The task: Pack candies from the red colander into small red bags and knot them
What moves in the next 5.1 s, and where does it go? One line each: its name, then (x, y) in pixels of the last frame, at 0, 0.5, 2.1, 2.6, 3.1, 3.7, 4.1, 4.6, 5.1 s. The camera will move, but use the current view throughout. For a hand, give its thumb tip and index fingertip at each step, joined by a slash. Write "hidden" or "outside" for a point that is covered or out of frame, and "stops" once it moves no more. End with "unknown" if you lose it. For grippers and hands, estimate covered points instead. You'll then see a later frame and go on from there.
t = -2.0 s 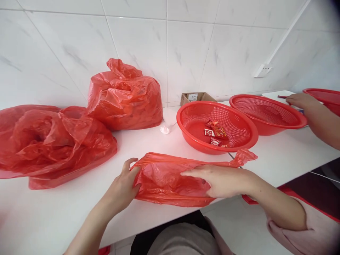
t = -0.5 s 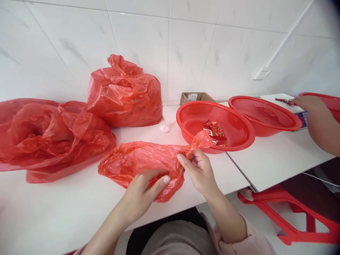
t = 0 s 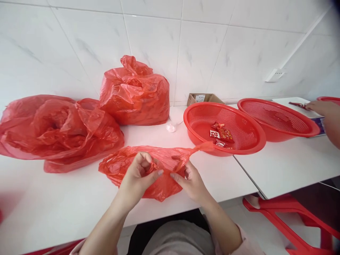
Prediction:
small red plastic bag: hidden hidden hidden hidden outside (101, 115) (171, 174) (156, 178) (168, 195)
large red bag of empty bags: (61, 133) (61, 133) (61, 133) (61, 133) (52, 134) (54, 136) stops
left hand: (162, 168)/(150, 165) (141, 176)/(122, 155) unknown
right hand: (173, 172)/(173, 156) (182, 163)/(182, 153) (153, 192)/(149, 196) (154, 192)/(150, 196) (155, 192)/(149, 196) (162, 173)/(163, 155) (181, 162)/(174, 163) (206, 161)/(203, 154) (188, 193)/(188, 199)

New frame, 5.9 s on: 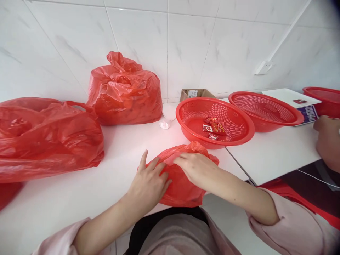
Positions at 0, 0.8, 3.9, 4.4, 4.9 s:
small red plastic bag: (182, 181) (164, 168) (168, 182) (154, 177) (161, 173)
large red snack packet: (217, 127) (217, 127) (167, 150) (159, 158) (152, 165)
red candy with white print: (212, 137) (212, 137) (180, 141) (175, 147) (170, 153)
left hand: (169, 180)/(168, 182) (142, 162)/(144, 160) (143, 165)/(137, 156) (123, 153)/(125, 147) unknown
right hand: (183, 164)/(173, 165) (182, 166)/(172, 152) (176, 143)/(167, 137) unknown

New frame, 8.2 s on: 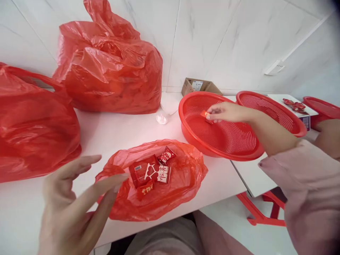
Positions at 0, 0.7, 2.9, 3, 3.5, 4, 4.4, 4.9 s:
small red plastic bag: (153, 181) (153, 181) (136, 228) outside (158, 204) (148, 205) (154, 172) (155, 171)
small red and orange candy: (208, 115) (165, 177) hidden hidden hidden hidden hidden hidden
right hand: (206, 120)/(207, 123) (172, 157)/(173, 146) (248, 90)/(237, 66) (247, 77)/(236, 53) unknown

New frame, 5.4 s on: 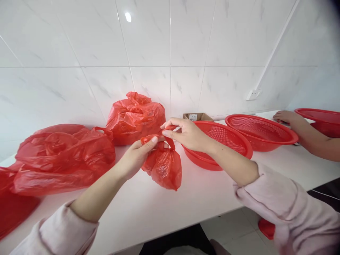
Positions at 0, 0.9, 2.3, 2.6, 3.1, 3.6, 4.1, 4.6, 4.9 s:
small red plastic bag: (164, 166) (163, 182) (161, 201) (161, 201) (161, 202) (162, 189) (163, 182) (157, 182) (155, 172)
left hand: (158, 138)/(169, 142) (165, 157)/(160, 163) (165, 166)/(162, 172) (165, 166)/(163, 172) (165, 167)/(163, 173) (147, 172)/(152, 165) (161, 166)/(162, 164) (155, 156)/(161, 158) (153, 162)/(154, 162)
right hand: (165, 132)/(166, 135) (166, 170)/(160, 175) unknown

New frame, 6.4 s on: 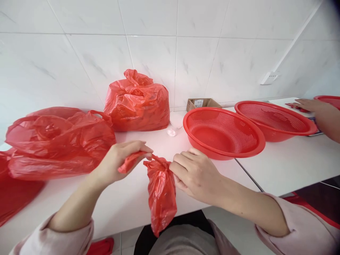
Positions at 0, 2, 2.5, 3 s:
right hand: (177, 169)/(176, 175) (150, 197)/(147, 201) stops

